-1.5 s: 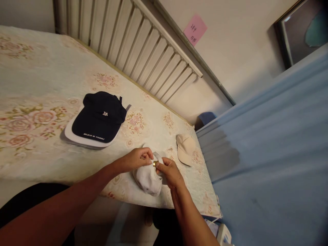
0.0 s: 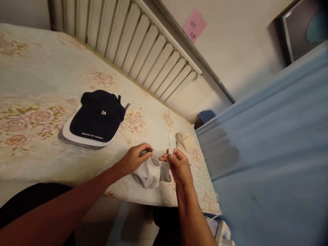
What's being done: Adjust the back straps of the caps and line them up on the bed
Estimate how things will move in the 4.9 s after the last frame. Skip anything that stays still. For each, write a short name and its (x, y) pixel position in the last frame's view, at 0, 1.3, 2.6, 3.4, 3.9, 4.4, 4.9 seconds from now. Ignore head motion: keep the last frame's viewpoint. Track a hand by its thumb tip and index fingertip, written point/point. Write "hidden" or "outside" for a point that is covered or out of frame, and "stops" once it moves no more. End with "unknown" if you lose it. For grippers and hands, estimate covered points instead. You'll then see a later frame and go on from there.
white baseball cap with brass buckle: (151, 172) (144, 171) stops
left hand: (152, 153)/(153, 153) (147, 145)/(148, 146) (148, 147)/(149, 147) (150, 149)/(150, 148) stops
right hand: (169, 154)/(168, 152) (157, 156)/(156, 161) (153, 156)/(154, 163) (150, 155)/(150, 160) (150, 156)/(151, 161) (152, 157)/(150, 158) (158, 167)/(156, 163)

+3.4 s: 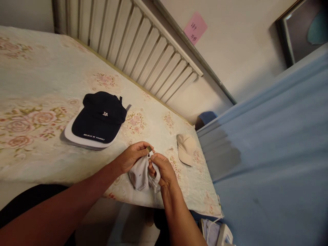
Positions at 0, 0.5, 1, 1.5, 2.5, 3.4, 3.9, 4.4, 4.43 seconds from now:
left hand: (151, 150)/(151, 149) (151, 151)/(152, 150) (151, 150)/(151, 149) (152, 152)/(151, 149) (149, 148)/(144, 151) (148, 155)/(151, 157) (149, 155)/(150, 157) (150, 159)/(146, 160) (150, 159)/(146, 160)
right hand: (151, 156)/(151, 162) (152, 158)/(152, 163) (153, 158)/(151, 159) (159, 169)/(157, 165) (160, 171)/(156, 165) (154, 163)/(154, 160) (157, 168)/(156, 164) stops

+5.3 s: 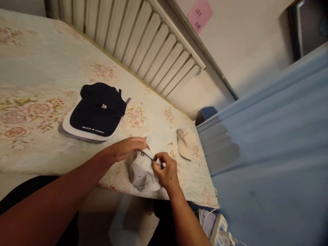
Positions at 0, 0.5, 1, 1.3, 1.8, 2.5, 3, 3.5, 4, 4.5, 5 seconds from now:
white baseball cap with brass buckle: (144, 171) (145, 170) (148, 170) (148, 170) (147, 171) (148, 168) (149, 170) (145, 174) (145, 176) (148, 177) (160, 184)
left hand: (146, 149)/(145, 152) (145, 152)/(140, 153) (145, 152)/(142, 153) (146, 153)/(143, 153) (146, 153)/(142, 154) (146, 151)/(141, 152) (148, 153)/(143, 153) (147, 155)/(147, 154) (150, 156)/(149, 156) (147, 164)/(152, 161) (167, 189)/(165, 189)
right hand: (156, 162)/(154, 159) (156, 164)/(155, 159) (164, 167)/(163, 162) (162, 163)/(159, 162) (154, 158)/(155, 164) (166, 171)/(161, 167) (161, 164)/(158, 162) (151, 159)/(150, 157) (153, 159)/(153, 158) (125, 216)/(126, 209) (160, 194)/(158, 196)

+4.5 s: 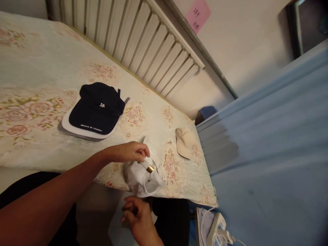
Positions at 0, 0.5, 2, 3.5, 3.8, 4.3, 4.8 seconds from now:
white baseball cap with brass buckle: (144, 174) (156, 180) (190, 165) (166, 179) (165, 181) (160, 180) (159, 181)
left hand: (143, 161)/(148, 159) (161, 185)/(160, 185) (182, 162)/(179, 158) (160, 198)/(156, 200) (152, 185)/(151, 185) (146, 177)/(145, 175) (150, 178)/(143, 182)
right hand: (122, 211)/(123, 205) (156, 191)/(154, 192) (194, 164)/(188, 159) (152, 179)/(156, 177) (148, 178)/(147, 175) (148, 181)/(146, 172) (145, 184)/(144, 173)

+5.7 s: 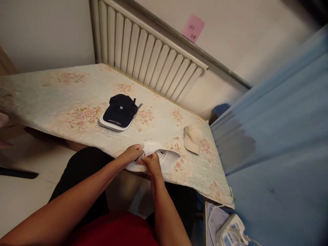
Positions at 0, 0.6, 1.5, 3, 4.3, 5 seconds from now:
white baseball cap with brass buckle: (154, 155) (153, 156) (154, 156) (167, 144) (179, 152) (179, 162)
left hand: (143, 154)/(140, 154) (143, 154)/(140, 153) (139, 155)/(140, 155) (150, 142)/(155, 132) (164, 145)/(166, 142) (175, 155)/(173, 149)
right hand: (141, 157)/(144, 152) (141, 157)/(144, 152) (143, 155)/(144, 156) (183, 140)/(185, 139) (202, 151)/(202, 148) (180, 149)/(172, 149)

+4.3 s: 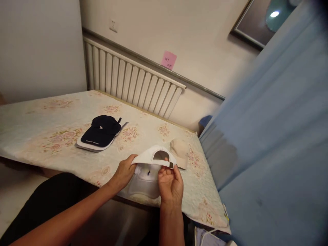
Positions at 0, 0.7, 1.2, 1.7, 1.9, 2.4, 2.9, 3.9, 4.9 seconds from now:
white baseball cap with brass buckle: (151, 169) (151, 179) (149, 175) (151, 174) (151, 174) (152, 172) (153, 169) (150, 165) (146, 170)
left hand: (136, 162)/(141, 159) (148, 172)/(148, 165) (133, 176)/(136, 172) (135, 178)/(138, 170) (128, 181)/(134, 176) (131, 182)/(135, 180) (128, 183)/(139, 176) (130, 179)/(138, 169) (130, 180)/(141, 168)
right hand: (173, 165)/(173, 162) (151, 165)/(145, 166) (156, 167)/(155, 162) (151, 167)/(150, 163) (157, 166)/(155, 161) (146, 168)/(146, 165) (156, 167)/(157, 160) (169, 172)/(159, 156) (154, 171)/(149, 164)

